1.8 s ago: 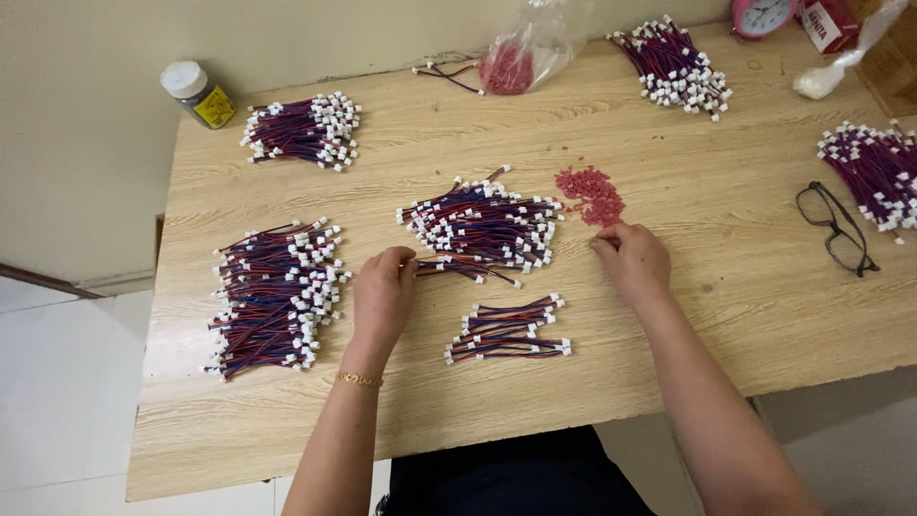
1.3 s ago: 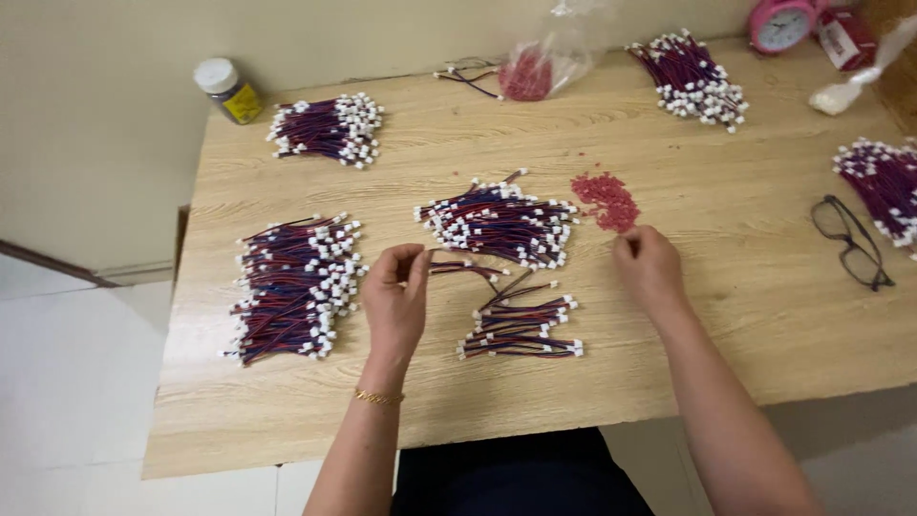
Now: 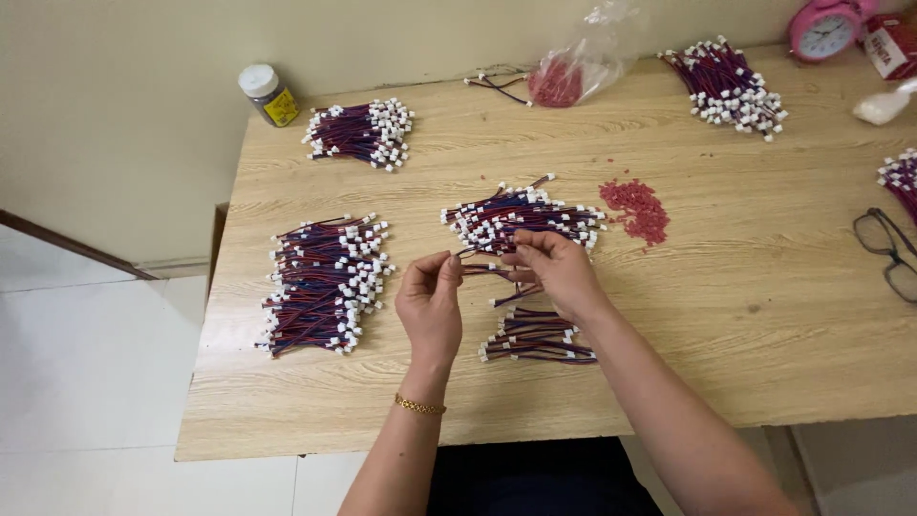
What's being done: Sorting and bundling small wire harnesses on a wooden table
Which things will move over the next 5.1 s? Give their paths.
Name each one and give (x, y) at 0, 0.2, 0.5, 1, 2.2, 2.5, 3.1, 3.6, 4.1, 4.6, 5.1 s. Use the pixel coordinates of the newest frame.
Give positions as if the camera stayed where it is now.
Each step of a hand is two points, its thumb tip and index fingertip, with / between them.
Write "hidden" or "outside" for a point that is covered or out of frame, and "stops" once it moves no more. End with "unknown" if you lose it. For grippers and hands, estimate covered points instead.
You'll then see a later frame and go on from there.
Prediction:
red and blue wire harness with white connectors: (480, 252) (477, 250) (480, 251) (477, 248) (496, 250) (490, 251) (493, 252) (502, 233) (505, 258) (503, 273) (503, 293)
left hand: (456, 257)/(449, 255) (453, 259)/(447, 256) (453, 261)/(447, 258) (445, 266)/(439, 261) (493, 258)/(492, 250) (476, 245)/(477, 243) (479, 237)/(478, 235) (475, 254)/(475, 242) (489, 260)/(489, 250) (487, 275)/(490, 266) (494, 284)/(494, 281)
right hand: (519, 250)/(515, 240) (516, 248)/(511, 241) (515, 252)/(511, 247) (532, 245)/(527, 238) (511, 247)/(507, 241) (508, 252)/(504, 246) (513, 255)/(506, 247) (539, 235)/(535, 225) (525, 262)/(516, 253) (512, 275)/(508, 270) (508, 290)/(501, 285)

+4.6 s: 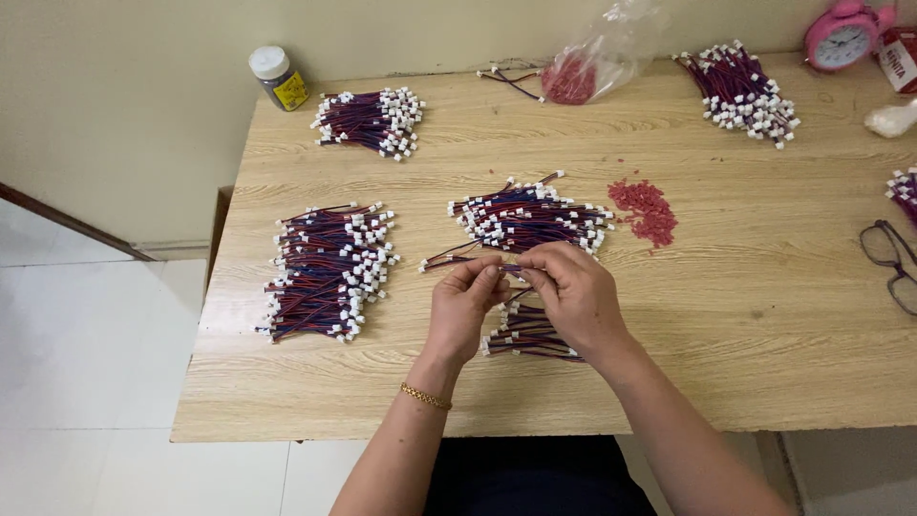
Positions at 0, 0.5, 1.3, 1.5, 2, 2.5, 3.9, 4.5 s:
red and blue wire harness with white connectors: (512, 268) (511, 287) (515, 292) (513, 295) (512, 300) (512, 296) (512, 292) (512, 301)
left hand: (495, 269)/(498, 260) (502, 279)/(502, 276) (509, 286)/(502, 268) (509, 291)/(502, 274) stops
right hand: (523, 270)/(518, 264) (518, 284)/(511, 279) (519, 293)/(514, 286) (518, 297)/(515, 291) stops

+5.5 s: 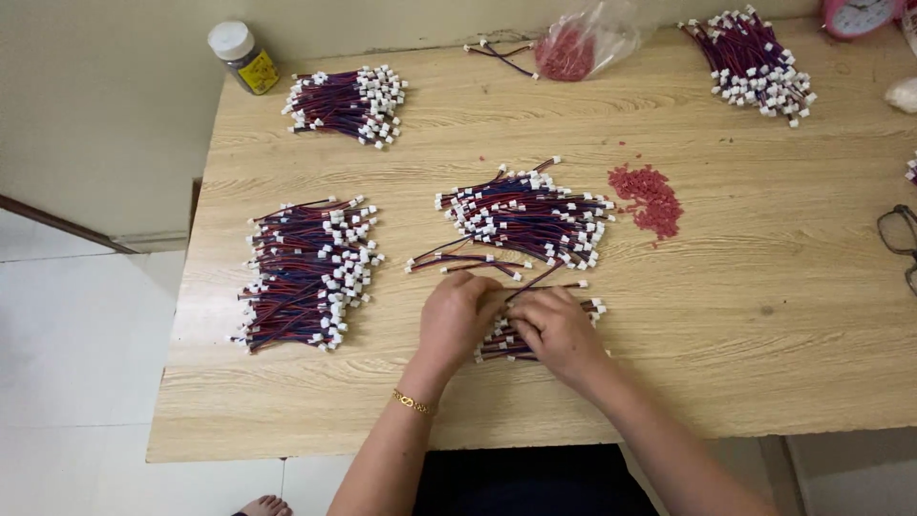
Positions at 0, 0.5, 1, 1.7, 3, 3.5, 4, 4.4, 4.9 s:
red and blue wire harness with white connectors: (509, 305) (551, 307) (551, 307) (551, 307) hidden hidden hidden hidden hidden
red and blue wire harness with white connectors: (533, 282) (528, 281) (527, 269) (543, 280) (522, 278) (516, 287) (520, 296) (514, 291) (524, 287)
left hand: (501, 304)/(497, 287) (502, 311)/(492, 297) (491, 291)/(485, 286) (495, 263)/(499, 246) (512, 275)/(502, 249) (510, 285)/(498, 253) (509, 295)/(499, 257) (503, 300)/(498, 265) (500, 289)/(496, 279)
right hand: (517, 321)/(510, 315) (655, 257)/(667, 243) (653, 245)/(662, 245) (620, 253)/(626, 249) (526, 276)/(521, 267) (517, 285)/(517, 280) (522, 303)/(513, 287) (519, 299)/(508, 289) (549, 300)/(540, 294)

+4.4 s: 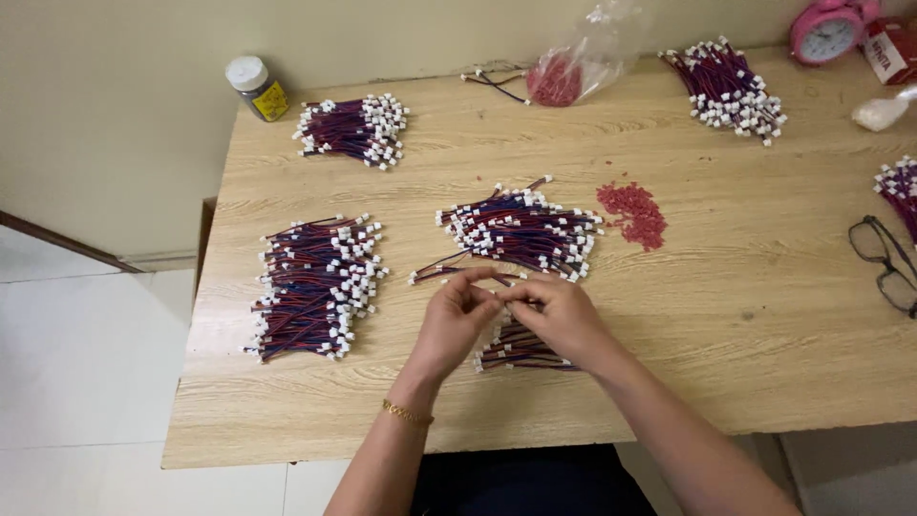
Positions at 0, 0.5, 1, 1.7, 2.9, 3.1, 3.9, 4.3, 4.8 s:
red and blue wire harness with white connectors: (510, 300) (519, 297) (551, 319) (551, 319) hidden hidden hidden hidden hidden
red and blue wire harness with white connectors: hidden (479, 279) (487, 285) (529, 283) (515, 288) (515, 293) (520, 319) (542, 302) (572, 319)
red and blue wire harness with white connectors: (441, 261) (441, 261) (441, 261) (441, 261) (441, 261) (441, 261) (441, 261) (441, 261) (460, 268)
left hand: (500, 308)/(494, 276) (497, 299)/(494, 290) (488, 292)/(486, 284) (491, 284)/(490, 277) (504, 289)/(505, 282) (507, 294)/(501, 281) (515, 322)/(505, 295) (476, 297)/(478, 275) (428, 278)/(429, 275)
right hand: (514, 306)/(504, 298) (543, 309)/(534, 303) (640, 256)/(653, 253) (640, 242)/(633, 237) (522, 289)/(517, 284) (522, 294)/(513, 289) (524, 325)/(518, 315) (524, 308)/(514, 303) (610, 274)/(608, 265)

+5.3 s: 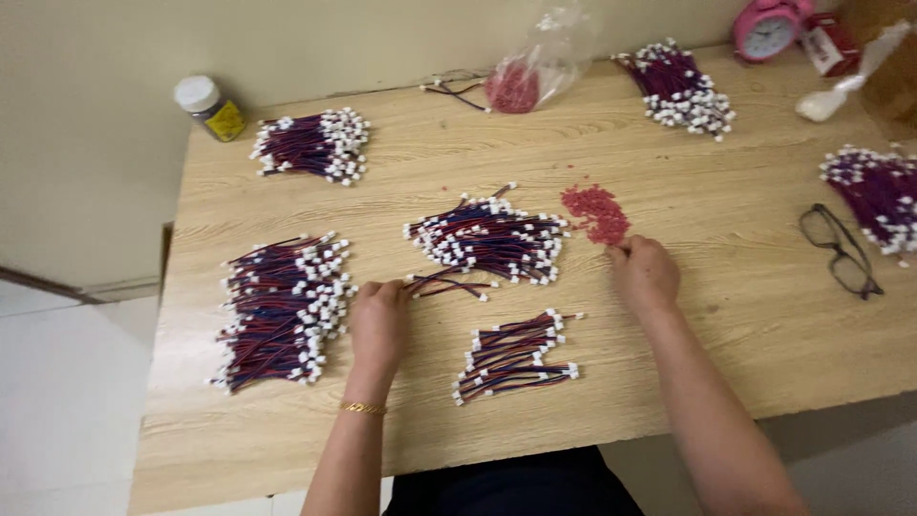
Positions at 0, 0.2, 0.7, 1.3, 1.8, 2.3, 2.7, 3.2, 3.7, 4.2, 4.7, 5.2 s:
red and blue wire harness with white connectors: (433, 277) (437, 280) (441, 279) (478, 289) (475, 292) (477, 300) (480, 307) (481, 315) (518, 314) (531, 326) stops
red and blue wire harness with white connectors: hidden hidden hidden (420, 289) (420, 289) (420, 289) (420, 289) (420, 289) (437, 279) (432, 276) (454, 273) (469, 280)
left hand: (405, 293)/(403, 288) (407, 295)/(405, 291) (420, 285)/(419, 279) (464, 289)/(470, 277) (466, 292)/(465, 281) (471, 298)/(462, 278) (475, 305)/(465, 279) (475, 313)/(465, 284) (437, 310)/(432, 290) (401, 294)/(398, 290) (436, 292)/(433, 282) (458, 300)/(453, 287)
right hand: (610, 254)/(620, 251) (616, 249)/(623, 252) (569, 273)/(569, 257) (490, 296)/(490, 285) (485, 300)/(482, 287) (481, 306)/(475, 296) (481, 313)/(480, 300) (487, 324)/(480, 312) (489, 318)/(481, 314) (584, 265)/(582, 253) (609, 260)/(605, 250) (583, 264)/(591, 263)

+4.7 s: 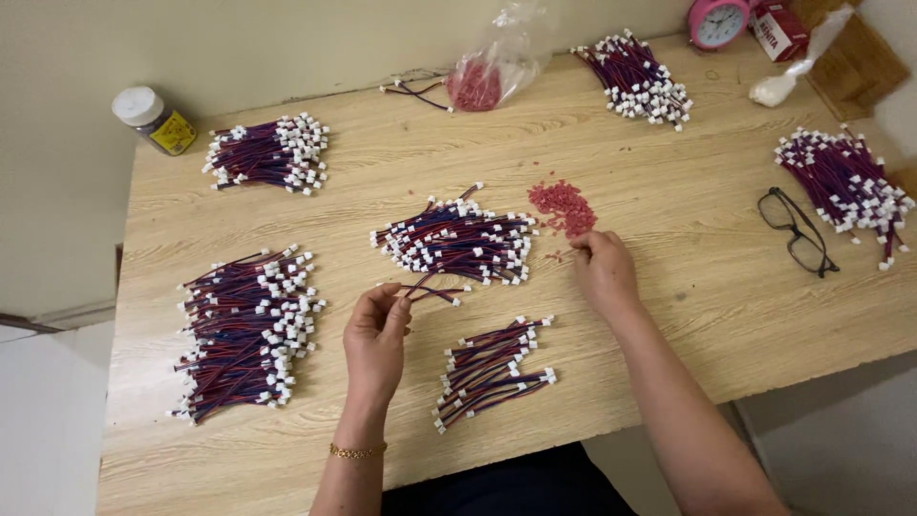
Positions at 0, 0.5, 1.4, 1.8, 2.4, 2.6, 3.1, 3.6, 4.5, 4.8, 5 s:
red and blue wire harness with white connectors: (421, 282) (437, 288) (448, 308) (447, 315) (456, 324) (461, 329) (496, 324) (499, 332) (499, 332) hidden hidden
red and blue wire harness with white connectors: (436, 294) (436, 294) (436, 294) (436, 294) (436, 294) (436, 294) (423, 299) (438, 283) (460, 291) (451, 291) (449, 294)
left hand: (405, 302)/(402, 292) (429, 308)/(424, 295) (445, 309)/(438, 287) (447, 314)/(439, 290) (451, 323)/(442, 291) (460, 331)/(454, 298) (398, 314)/(394, 296) (405, 305)/(403, 296) (437, 298)/(434, 288) stops
right hand: (580, 255)/(575, 245) (554, 261)/(562, 260) (456, 313)/(449, 305) (450, 316)/(447, 311) (466, 325)/(457, 317) (466, 335)/(458, 327) (465, 327)/(458, 321) (559, 264)/(561, 251) (494, 287)/(480, 276) (461, 293)/(456, 287) (460, 298)/(453, 286)

